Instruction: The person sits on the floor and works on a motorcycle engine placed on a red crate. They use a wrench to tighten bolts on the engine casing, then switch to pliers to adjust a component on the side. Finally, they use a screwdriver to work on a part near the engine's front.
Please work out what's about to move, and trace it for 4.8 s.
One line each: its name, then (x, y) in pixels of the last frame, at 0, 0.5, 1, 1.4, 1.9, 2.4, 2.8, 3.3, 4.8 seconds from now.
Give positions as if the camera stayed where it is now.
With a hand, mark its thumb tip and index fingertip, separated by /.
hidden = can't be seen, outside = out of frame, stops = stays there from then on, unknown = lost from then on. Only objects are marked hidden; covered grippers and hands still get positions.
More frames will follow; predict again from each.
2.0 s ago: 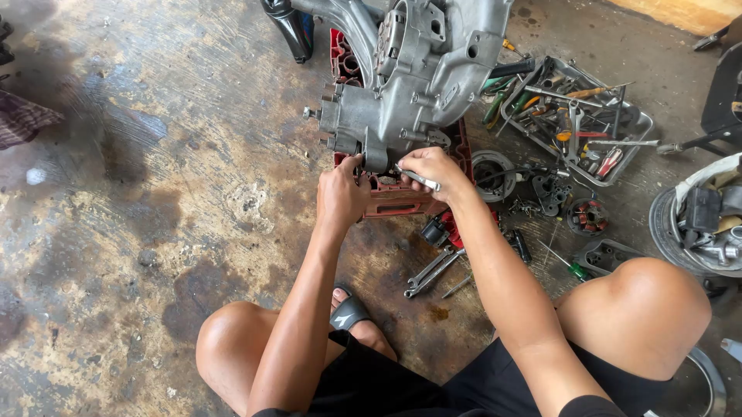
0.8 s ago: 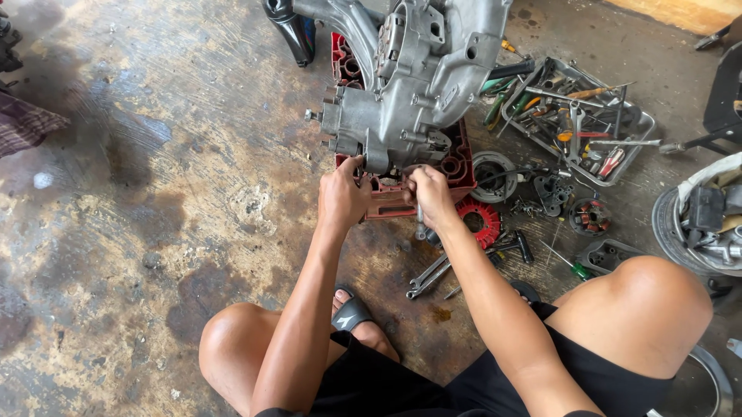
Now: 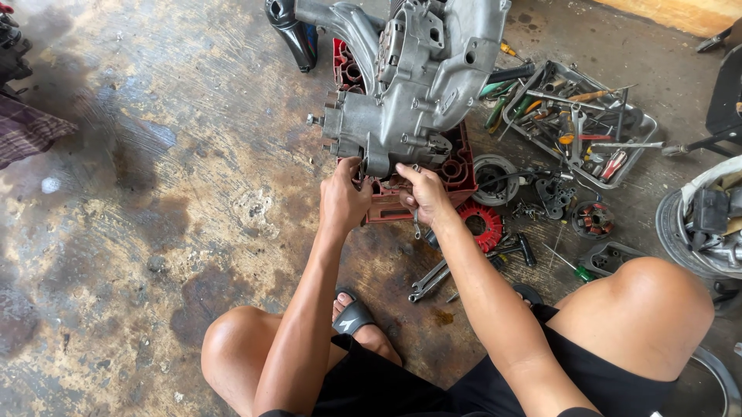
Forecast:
left hand: (365, 183)/(357, 160) (351, 178)/(335, 152) (357, 171)/(359, 165) stops

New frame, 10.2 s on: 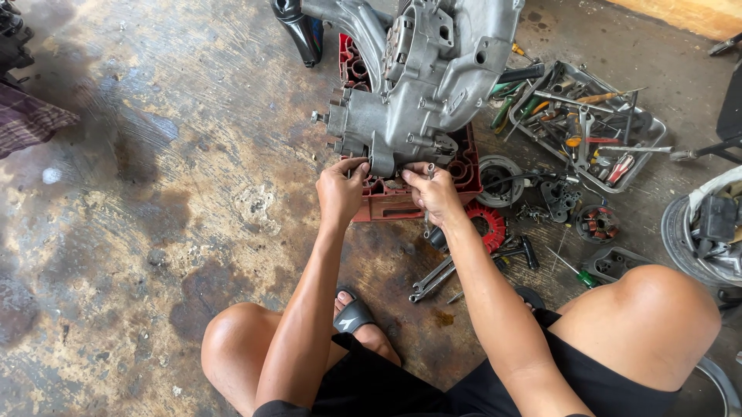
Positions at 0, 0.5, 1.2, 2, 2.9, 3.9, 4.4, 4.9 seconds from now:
silver offset ring wrench: (427, 206) (427, 206) (434, 212) (462, 218) (464, 218) (450, 224) (458, 220) (479, 210)
long steel bolt with washers: hidden hidden (406, 174) (419, 170) (424, 175) (420, 181) (424, 179) (430, 179)
left hand: (368, 168)/(368, 161) (368, 168)/(368, 162) (362, 164)/(362, 158) (391, 166)/(396, 159) (412, 174)/(414, 164) (411, 179)/(418, 167) (413, 179)/(417, 170) (407, 180)/(413, 169)
right hand: (405, 173)/(404, 168) (405, 172)/(406, 165) (416, 175)/(417, 173) (443, 181)/(444, 174) (444, 181)/(442, 175) (439, 188)/(432, 180) (442, 185)/(439, 176) (447, 186)/(450, 174)

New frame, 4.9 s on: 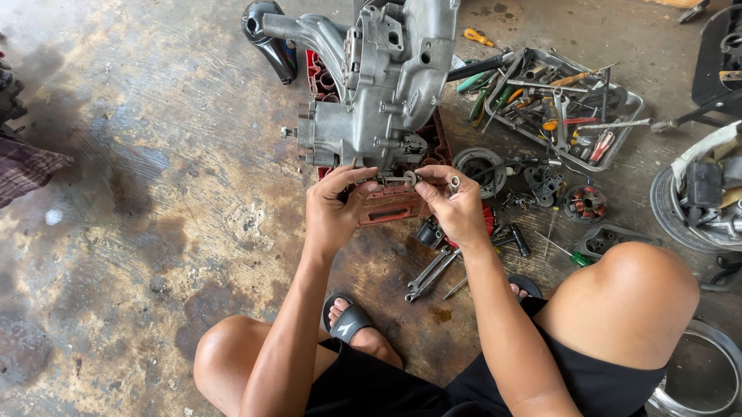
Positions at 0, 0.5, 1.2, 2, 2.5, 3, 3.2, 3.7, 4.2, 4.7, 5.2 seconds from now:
left hand: (373, 182)/(376, 171) (376, 184)/(377, 170) (373, 182)/(376, 169) (375, 184)/(378, 175) (375, 184)/(378, 175) (373, 184)/(375, 173) (375, 184)/(376, 174) (377, 186)/(378, 175) (384, 184)/(380, 179) (383, 185)/(383, 179) (386, 186)/(367, 154)

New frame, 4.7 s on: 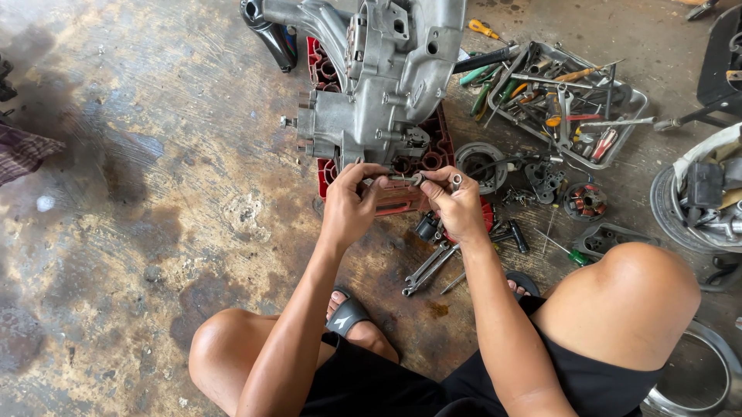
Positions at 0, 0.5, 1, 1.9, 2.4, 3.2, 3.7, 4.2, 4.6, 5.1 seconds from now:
silver offset ring wrench: (451, 199) (448, 208) (442, 213) (452, 202) (443, 199) (427, 186) (432, 186) (419, 218) (415, 219) (411, 224)
left hand: (385, 178)/(386, 172) (389, 178)/(370, 145) (383, 175)/(380, 171) (376, 176)/(374, 151) (374, 174)/(376, 158) (367, 179)/(374, 168) (370, 178)/(375, 167) (367, 177)/(369, 159) stops
right hand: (421, 182)/(423, 175) (423, 182)/(423, 175) (415, 186)/(417, 176) (412, 185)/(418, 172) (405, 187)/(410, 183) (417, 180)/(418, 166) (413, 179)/(408, 167) (415, 186)/(411, 185) (420, 216)/(407, 184) (402, 217)/(398, 189)

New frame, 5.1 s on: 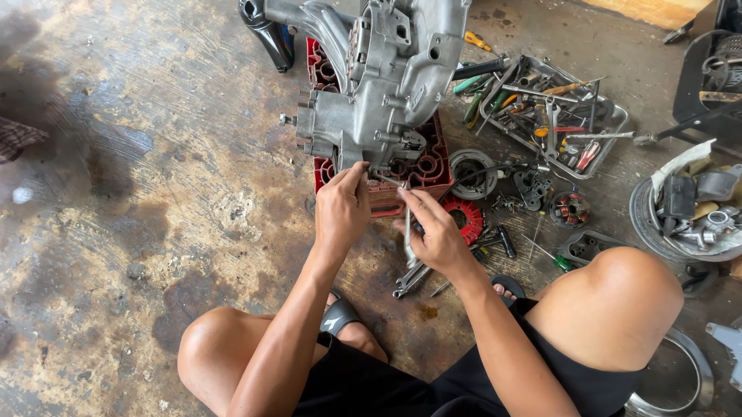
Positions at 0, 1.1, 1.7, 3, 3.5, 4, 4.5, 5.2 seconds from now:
silver offset ring wrench: (407, 226) (433, 193) (424, 203) (454, 170) (420, 208) (456, 173) (447, 178) (460, 178)
long steel bolt with washers: (388, 180) (394, 192) (396, 182) (395, 194) (385, 180) (394, 195) (394, 193) (401, 191)
left hand: (361, 175)/(368, 163) (369, 182)/(378, 171) (369, 175)/(381, 155) (370, 189)/(381, 178) (354, 179)/(367, 161) (370, 188)/(379, 176) (368, 188)/(377, 175) (377, 187)/(387, 178)
right hand: (398, 219)/(395, 190) (426, 195)/(421, 186) (419, 197)/(406, 191) (409, 203)/(416, 193) (423, 196)/(407, 211) (407, 204)/(414, 193) (408, 203)/(410, 195) (417, 203)/(423, 192)

